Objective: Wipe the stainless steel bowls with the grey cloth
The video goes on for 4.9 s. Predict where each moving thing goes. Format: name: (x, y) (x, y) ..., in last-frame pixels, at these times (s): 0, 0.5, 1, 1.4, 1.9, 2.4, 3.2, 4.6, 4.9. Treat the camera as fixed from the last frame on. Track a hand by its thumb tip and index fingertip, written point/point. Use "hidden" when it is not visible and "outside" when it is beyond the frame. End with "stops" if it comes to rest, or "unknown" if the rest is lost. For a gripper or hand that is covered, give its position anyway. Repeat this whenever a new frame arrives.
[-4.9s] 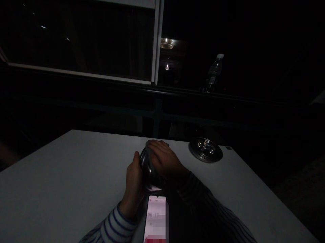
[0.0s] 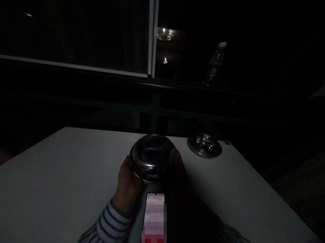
grey cloth: hidden (154, 158) (145, 156) (154, 158) (150, 161) (159, 157) (159, 152) hidden (157, 158)

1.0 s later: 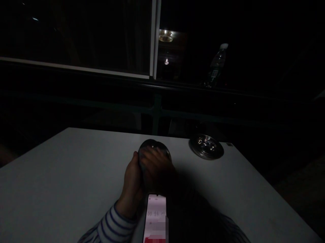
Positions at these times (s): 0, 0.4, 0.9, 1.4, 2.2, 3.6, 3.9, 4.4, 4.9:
grey cloth: (146, 157) (155, 159) (152, 162) (160, 158) (161, 153) hidden (159, 159) (161, 158) (147, 153)
right hand: (145, 169)/(140, 157) (150, 178)/(147, 162) (150, 177)/(146, 162) (154, 174)/(153, 159) (156, 165)/(156, 149) (149, 184)/(144, 171) (157, 173)/(155, 159) (154, 176)/(153, 159) (147, 160)/(144, 150)

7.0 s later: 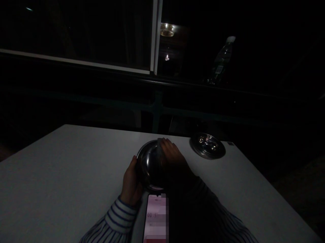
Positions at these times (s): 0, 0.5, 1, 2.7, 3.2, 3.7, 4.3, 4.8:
grey cloth: (160, 150) (160, 148) (157, 166) hidden hidden (166, 165) (158, 171) (150, 177)
right hand: (159, 158)/(159, 144) (159, 155)/(158, 141) (154, 181)/(150, 165) (170, 173)/(173, 156) unknown

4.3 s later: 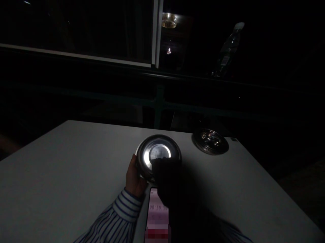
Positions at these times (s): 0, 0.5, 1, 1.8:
grey cloth: (160, 165) (152, 172) (143, 170) (164, 147)
right hand: (157, 181)/(152, 166) (157, 181)/(150, 170) (149, 180)/(143, 167) (162, 155)/(163, 141)

